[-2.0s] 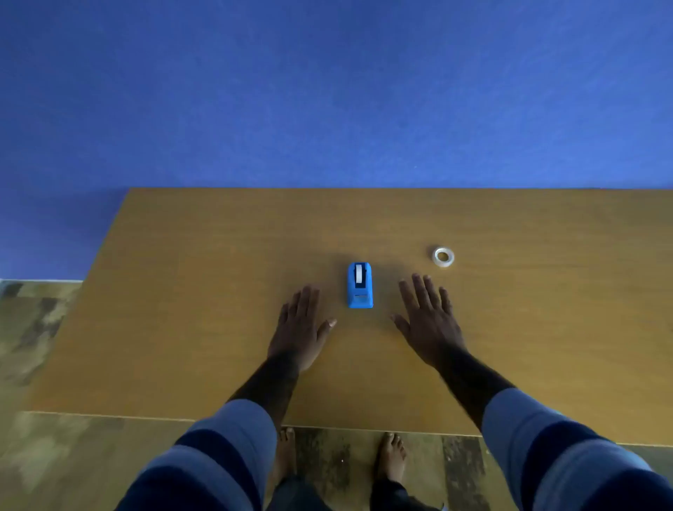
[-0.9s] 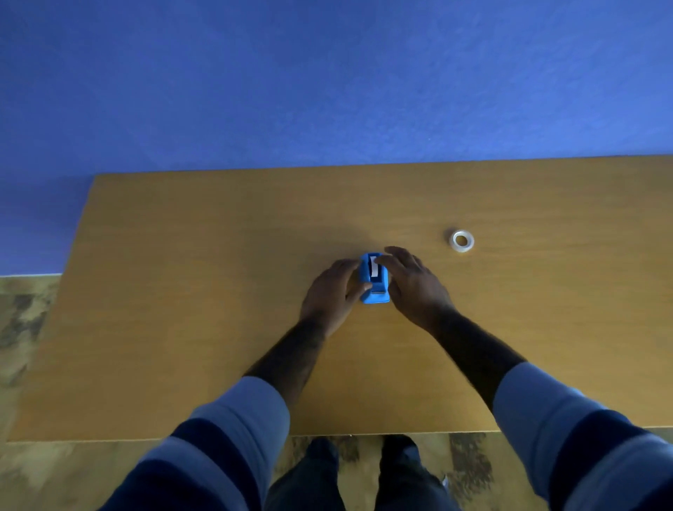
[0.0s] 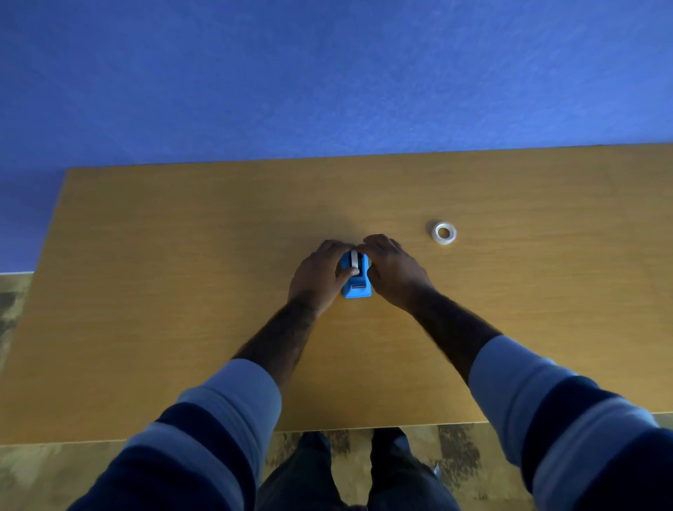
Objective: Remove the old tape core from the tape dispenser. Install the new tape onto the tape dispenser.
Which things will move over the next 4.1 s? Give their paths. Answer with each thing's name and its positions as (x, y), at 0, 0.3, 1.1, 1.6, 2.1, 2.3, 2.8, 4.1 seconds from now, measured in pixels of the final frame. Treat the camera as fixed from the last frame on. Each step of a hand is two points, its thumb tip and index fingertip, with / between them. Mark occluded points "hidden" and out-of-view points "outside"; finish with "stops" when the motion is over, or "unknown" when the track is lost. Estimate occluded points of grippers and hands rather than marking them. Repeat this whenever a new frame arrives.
small white tape roll: (354, 260) (355, 260) (352, 247) (350, 236) (350, 222) (356, 211) (351, 214) (351, 215)
black tape spindle: hidden hidden hidden (357, 235) (364, 223) (373, 222) (377, 229) (353, 242)
left hand: (354, 269)/(353, 246) (352, 268)/(352, 245) (355, 257)/(353, 236) (356, 248)/(353, 225) (354, 232)/(353, 210) (359, 220)/(355, 199) (351, 225)/(345, 203) (351, 244)/(353, 238)
right hand: (378, 268)/(359, 248) (373, 267)/(358, 249) (362, 247)/(355, 238) (359, 242)/(356, 232) (366, 228)/(369, 220) (375, 227)/(378, 221) (378, 233)/(380, 224) (358, 239)/(356, 234)

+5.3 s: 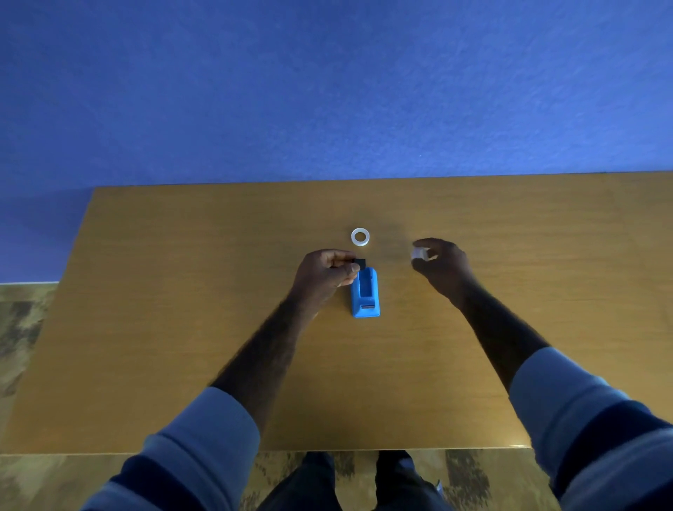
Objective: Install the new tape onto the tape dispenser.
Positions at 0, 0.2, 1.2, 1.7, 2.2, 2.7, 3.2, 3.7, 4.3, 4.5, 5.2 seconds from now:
clear tape roll: (420, 254) (394, 258) (371, 259) (368, 263) (363, 267) (366, 271) (365, 277) stops
left hand: (357, 269)/(356, 259) (358, 269)/(358, 259) (361, 266)/(360, 254) (361, 268)/(360, 260) (360, 269)/(359, 264) (364, 275)/(359, 267) (365, 281)/(356, 273) (362, 282)/(352, 272) (355, 285)/(352, 274) (358, 286)/(353, 271) (364, 292)/(360, 270)
right hand: (413, 263)/(413, 244) (392, 269)/(388, 248) (370, 269)/(368, 246) (367, 272)/(365, 249) (365, 278)/(362, 255) (369, 284)/(365, 260) (367, 289)/(363, 267) (367, 290)/(362, 270) (366, 292)/(361, 272) (365, 293)/(361, 271) (370, 279)/(367, 269)

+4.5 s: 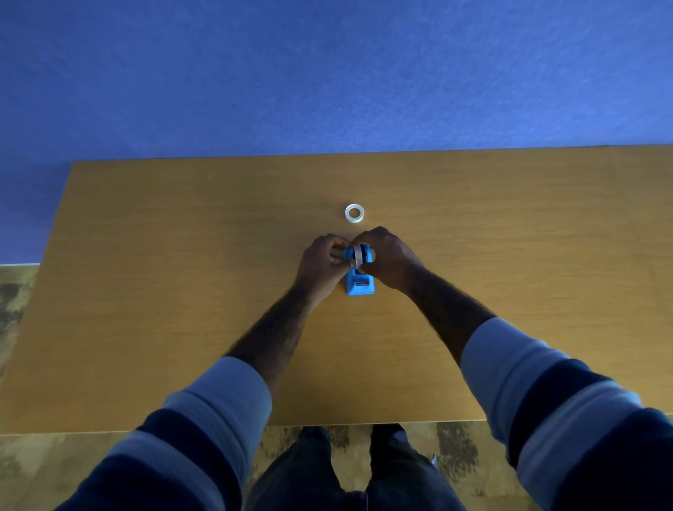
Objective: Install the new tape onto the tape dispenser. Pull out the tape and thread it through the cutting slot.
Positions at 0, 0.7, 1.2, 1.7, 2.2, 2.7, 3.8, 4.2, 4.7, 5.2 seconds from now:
left hand: (352, 264)/(347, 248) (359, 269)/(354, 247) (361, 272)/(353, 248) stops
right hand: (360, 270)/(355, 248) (364, 256)/(361, 245) (362, 241)/(364, 243) stops

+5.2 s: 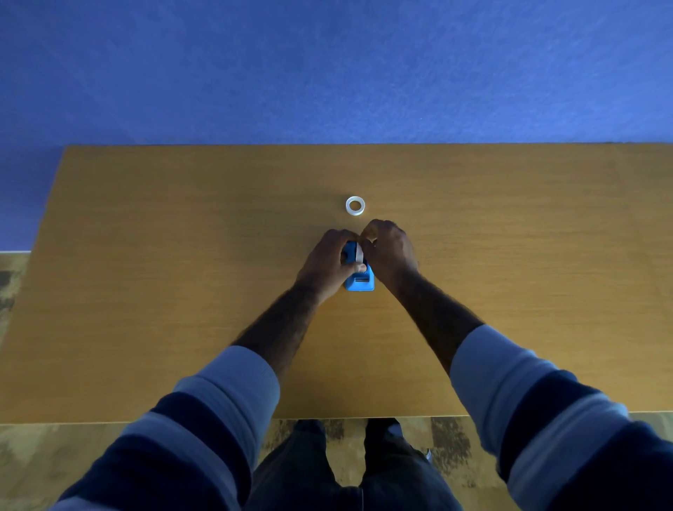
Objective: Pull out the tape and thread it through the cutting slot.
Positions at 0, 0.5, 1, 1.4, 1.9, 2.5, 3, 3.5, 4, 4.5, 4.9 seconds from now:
right hand: (365, 239)/(365, 240) (364, 242)/(365, 242) (366, 248)/(367, 247) (365, 236)/(367, 237) (366, 244)/(369, 243) (366, 249)/(369, 247) (364, 243)/(368, 242) (367, 247)/(371, 244) (366, 256)/(368, 248) (366, 239)/(367, 241) (367, 252)/(368, 248)

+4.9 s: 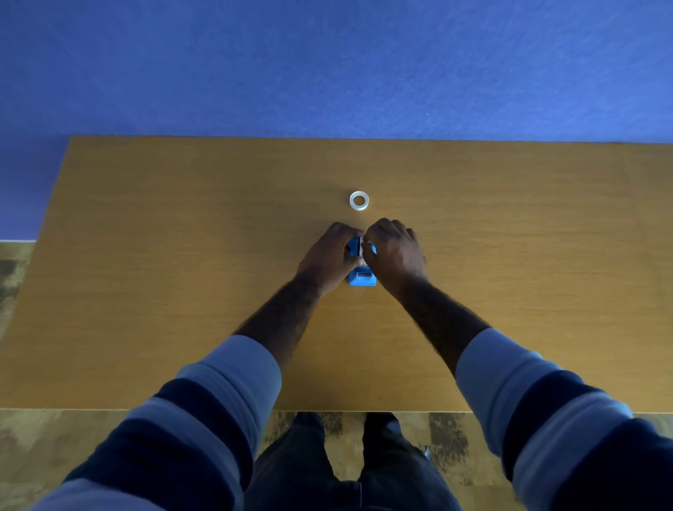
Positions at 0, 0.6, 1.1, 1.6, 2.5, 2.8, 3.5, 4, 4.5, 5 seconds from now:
right hand: (370, 247)/(371, 243) (370, 234)/(371, 236) (369, 243)/(372, 243) (371, 241)/(375, 241) (368, 249)/(370, 240) (370, 246)/(372, 242) (367, 239)/(372, 239) stops

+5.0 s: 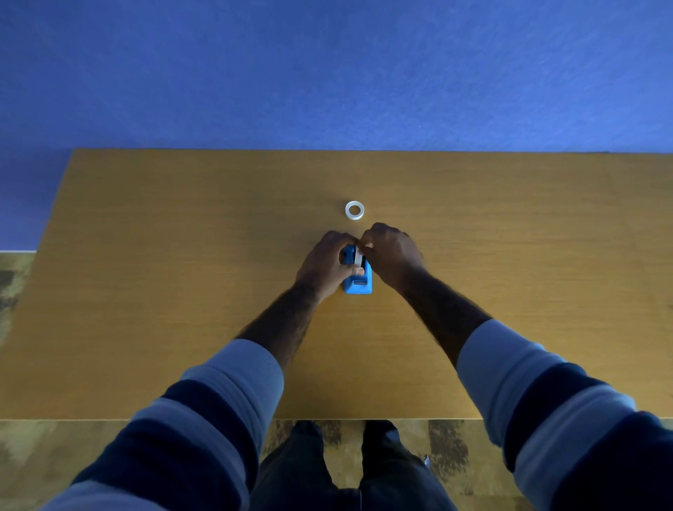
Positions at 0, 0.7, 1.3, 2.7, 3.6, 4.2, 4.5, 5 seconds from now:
left hand: (359, 273)/(356, 250) (353, 278)/(360, 239) (353, 297)/(362, 240) (354, 295)/(354, 235) (354, 295)/(358, 239) stops
right hand: (365, 246)/(366, 248) (360, 256)/(360, 249) (368, 278)/(366, 261) (357, 268)/(355, 271) (358, 265)/(355, 268) (357, 267)/(352, 265) (364, 268)/(354, 268) (354, 259)/(353, 265)

